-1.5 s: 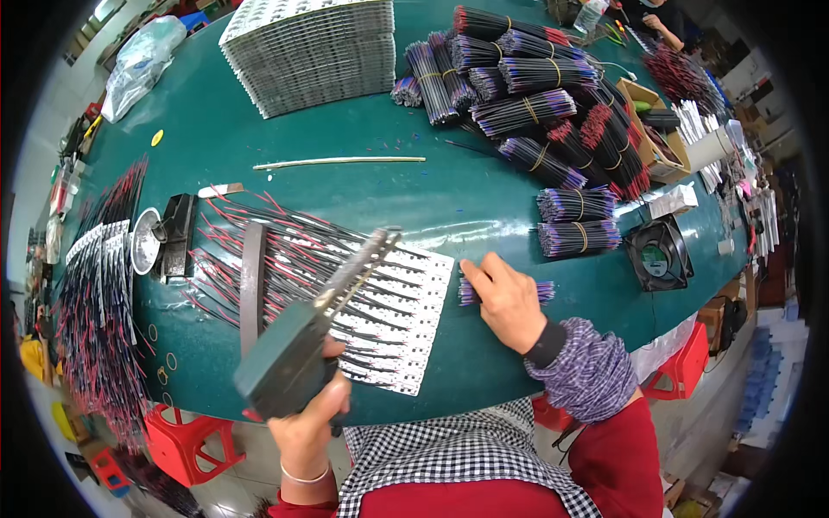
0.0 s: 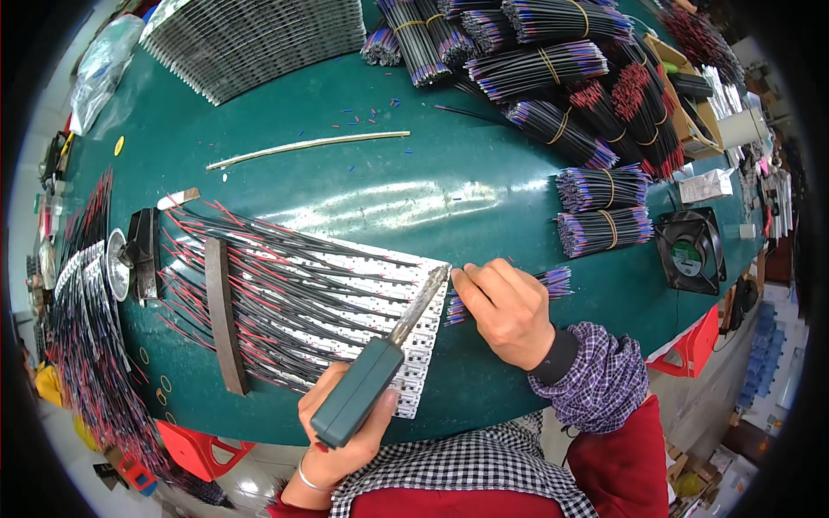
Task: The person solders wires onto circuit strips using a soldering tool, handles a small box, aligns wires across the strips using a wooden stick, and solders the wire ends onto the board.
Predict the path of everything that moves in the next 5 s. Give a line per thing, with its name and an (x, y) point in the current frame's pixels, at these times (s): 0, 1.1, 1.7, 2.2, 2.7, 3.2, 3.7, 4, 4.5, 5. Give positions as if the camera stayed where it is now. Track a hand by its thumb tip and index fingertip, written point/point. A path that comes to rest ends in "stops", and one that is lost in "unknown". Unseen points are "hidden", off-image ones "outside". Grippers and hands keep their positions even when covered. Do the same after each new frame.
dark green soldering gun: (370, 373) (349, 388) (362, 381) (380, 377) (365, 387) (378, 380) (358, 387) (351, 389) (359, 394) (374, 392)
small bunch of black wires with blue tips: (510, 295) (513, 295) (508, 308) (506, 307) (505, 306) (506, 306) (506, 307) (513, 315) (504, 326) (503, 326)
left hand: (386, 401)/(381, 383) (373, 413)/(360, 392) (382, 408)/(371, 390) (389, 402)/(383, 390) (381, 412)/(372, 396) (385, 407)/(379, 393) (377, 412)/(368, 399) (374, 413)/(361, 393) (380, 416)/(367, 396) (387, 416)/(380, 400)
right hand: (471, 297)/(465, 274) (476, 302)/(467, 278) (470, 314)/(461, 290) (467, 314)/(460, 292) (468, 312)/(459, 290) (465, 315)/(461, 294) (465, 315)/(461, 295) (479, 328)/(467, 300) (473, 327)/(457, 301) (468, 329)/(459, 304)

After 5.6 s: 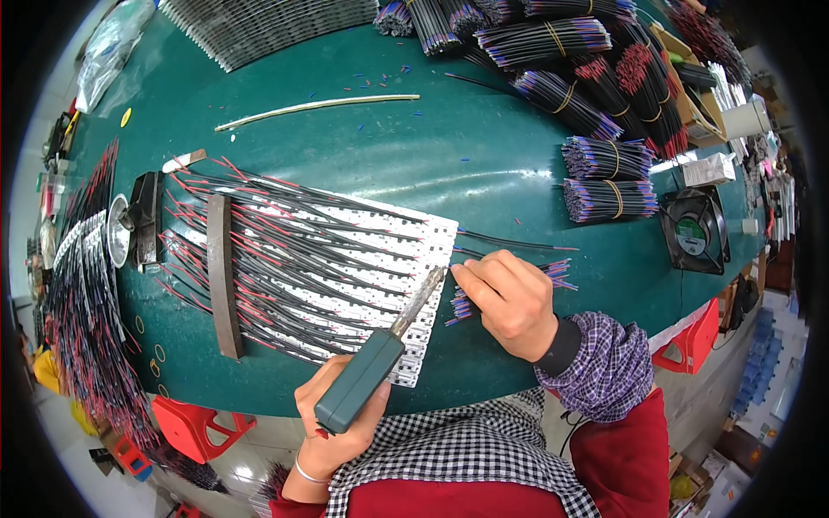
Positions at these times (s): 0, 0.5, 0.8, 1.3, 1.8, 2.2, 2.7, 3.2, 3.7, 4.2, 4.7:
dark green soldering gun: (372, 361) (344, 372) (322, 364) (345, 374) (370, 375) (376, 373) (371, 381) (375, 382) (349, 394) (366, 390) (374, 386)
small bunch of black wires with blue tips: (510, 290) (512, 289) (505, 297) (510, 303) (502, 305) (502, 305) (505, 303) (505, 308) (515, 336) (499, 324) (497, 324)
left hand: (383, 389)/(377, 371) (362, 392)/(350, 367) (349, 384)/(322, 352) (365, 396)/(349, 369) (382, 398)/(375, 379) (384, 397)/(378, 382) (382, 403)/(375, 386) (381, 403)/(375, 392) (370, 412)/(359, 393) (377, 412)/(369, 394) (382, 410)/(376, 397)
right hand: (473, 294)/(465, 267) (465, 303)/(459, 280) (465, 312)/(456, 283) (485, 310)/(460, 281) (470, 307)/(462, 284) (468, 307)/(460, 285) (475, 303)/(460, 284) (466, 312)/(460, 289) (478, 328)/(459, 300) (471, 319)/(456, 300) (459, 321)/(454, 302)

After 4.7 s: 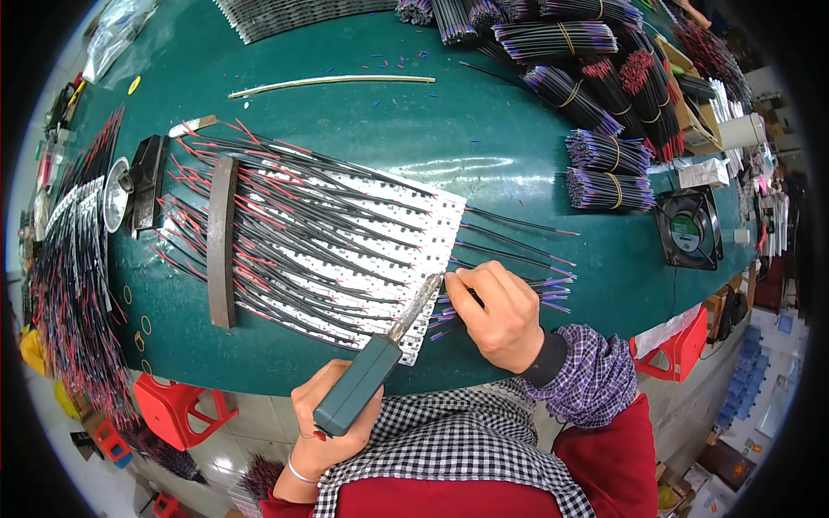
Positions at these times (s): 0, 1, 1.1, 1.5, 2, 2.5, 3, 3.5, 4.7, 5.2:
dark green soldering gun: (370, 365) (365, 373) (347, 381) (333, 380) (360, 379) (364, 382) (364, 384) (343, 396) (361, 395) (351, 403)
small bunch of black wires with blue tips: (499, 304) (498, 307) (498, 307) (512, 322) (495, 316) (494, 317) (494, 317) (493, 318) (488, 331) (489, 332)
left hand: (378, 390)/(372, 376) (373, 399)/(365, 386) (367, 405)/(358, 388) (356, 402)/(345, 382) (371, 404)/(363, 387) (371, 406)/(365, 393) (373, 408)/(367, 394) (363, 416)/(355, 401) (369, 415)/(362, 402) (366, 419)/(359, 408)
right hand: (460, 300)/(456, 280) (460, 306)/(454, 281) (461, 304)/(454, 280) (484, 318)/(468, 278) (470, 320)/(452, 294) (461, 317)/(452, 296) (462, 319)/(453, 298) (455, 320)/(452, 301) (467, 336)/(445, 308) (464, 334)/(448, 309)

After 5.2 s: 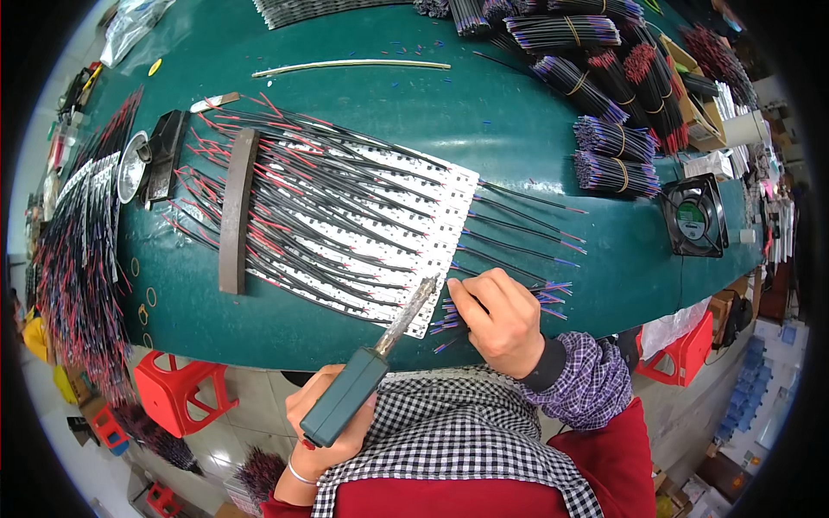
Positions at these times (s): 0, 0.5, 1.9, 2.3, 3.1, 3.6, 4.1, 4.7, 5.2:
dark green soldering gun: (356, 378) (369, 377) (324, 303) (316, 285) (319, 301) (315, 330) (296, 333) (284, 302) (204, 323)
small bunch of black wires with blue tips: (499, 308) (498, 310) (715, 168) (741, 179) (766, 180) (678, 229) (545, 81) (508, 65) (697, 345)
small white drink carton: (707, 164) (707, 164) (690, 165) (717, 166) (719, 160) (636, 215) (498, 89) (479, 61) (517, 272)
left hand: (371, 396)/(365, 384) (375, 398)/(369, 385) (328, 349)/(323, 334) (321, 343)/(322, 356) (329, 358)/(326, 360) (341, 352)/(304, 330) (326, 352)/(294, 328) (303, 342)/(295, 327) (240, 333)/(223, 308)
right hand: (474, 312)/(458, 283) (467, 312)/(454, 286) (691, 160)/(708, 164) (724, 164)/(735, 175) (734, 165)/(752, 158) (639, 222)/(669, 205) (494, 94)/(538, 61) (474, 67)/(517, 41) (509, 391)/(692, 127)

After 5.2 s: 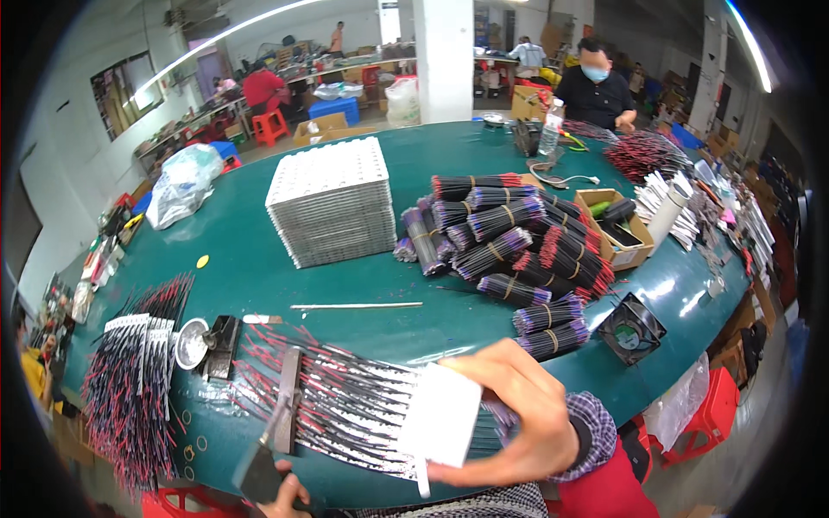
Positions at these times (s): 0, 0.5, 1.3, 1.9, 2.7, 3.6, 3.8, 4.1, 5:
dark green soldering gun: (262, 464) (293, 397) (304, 424) (301, 424) (301, 422) stops
small bunch of black wires with blue tips: (506, 421) (561, 476) (596, 468) (576, 467) (588, 479) (617, 466) (619, 471) stops
small white drink carton: (439, 414) (481, 472) (511, 460) (501, 454) (507, 458) (532, 440) (534, 446) stops
left hand: (292, 475)/(278, 457) (302, 421)/(316, 411) (316, 443)/(315, 424) (312, 443)/(316, 426) stops
right hand: (433, 450)/(456, 362) (460, 505)/(509, 422) (484, 506)/(546, 414) (490, 498)/(526, 416) (502, 505)/(528, 431) (557, 463)/(561, 408) (561, 465)/(558, 410) (565, 465)/(562, 410) (566, 463)/(566, 412)

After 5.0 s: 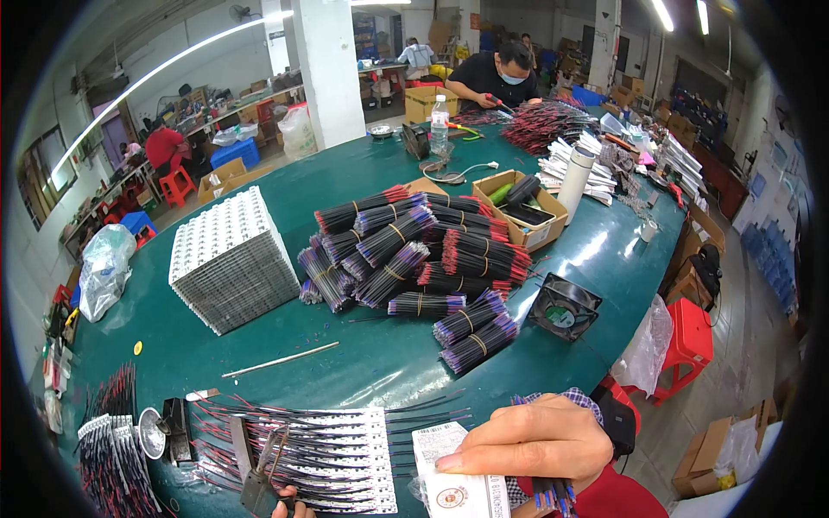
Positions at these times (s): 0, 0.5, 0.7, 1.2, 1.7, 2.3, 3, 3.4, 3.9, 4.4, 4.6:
dark green soldering gun: (262, 484) (262, 484) (262, 482) (262, 484) (262, 483) (262, 483) (259, 475) (257, 479) (260, 480) outside outside
small bunch of black wires with blue tips: (551, 492) (554, 493) (555, 494) (556, 492) (563, 495) (571, 486) (662, 309) (591, 238) (634, 244) (439, 471) (443, 475)
small white drink carton: (460, 475) (462, 476) (464, 476) (464, 475) (468, 477) (475, 474) (583, 329) (573, 245) (570, 254) stops
left hand: (279, 502)/(275, 484) (279, 502)/(276, 484) (279, 502)/(276, 485) (279, 502)/(275, 485) (279, 501)/(276, 485) (278, 499)/(274, 483) (277, 477)/(274, 462) (281, 473)/(278, 458) (275, 502)/(283, 487) outside outside
right hand: (482, 494)/(457, 452) (480, 503)/(459, 461) (488, 494)/(466, 452) (491, 498)/(463, 456) (490, 503)/(467, 457) (505, 496)/(480, 450) (585, 359)/(601, 268) (567, 246)/(589, 228) (616, 249)/(612, 252) (426, 479)/(398, 470) (427, 479)/(404, 474)

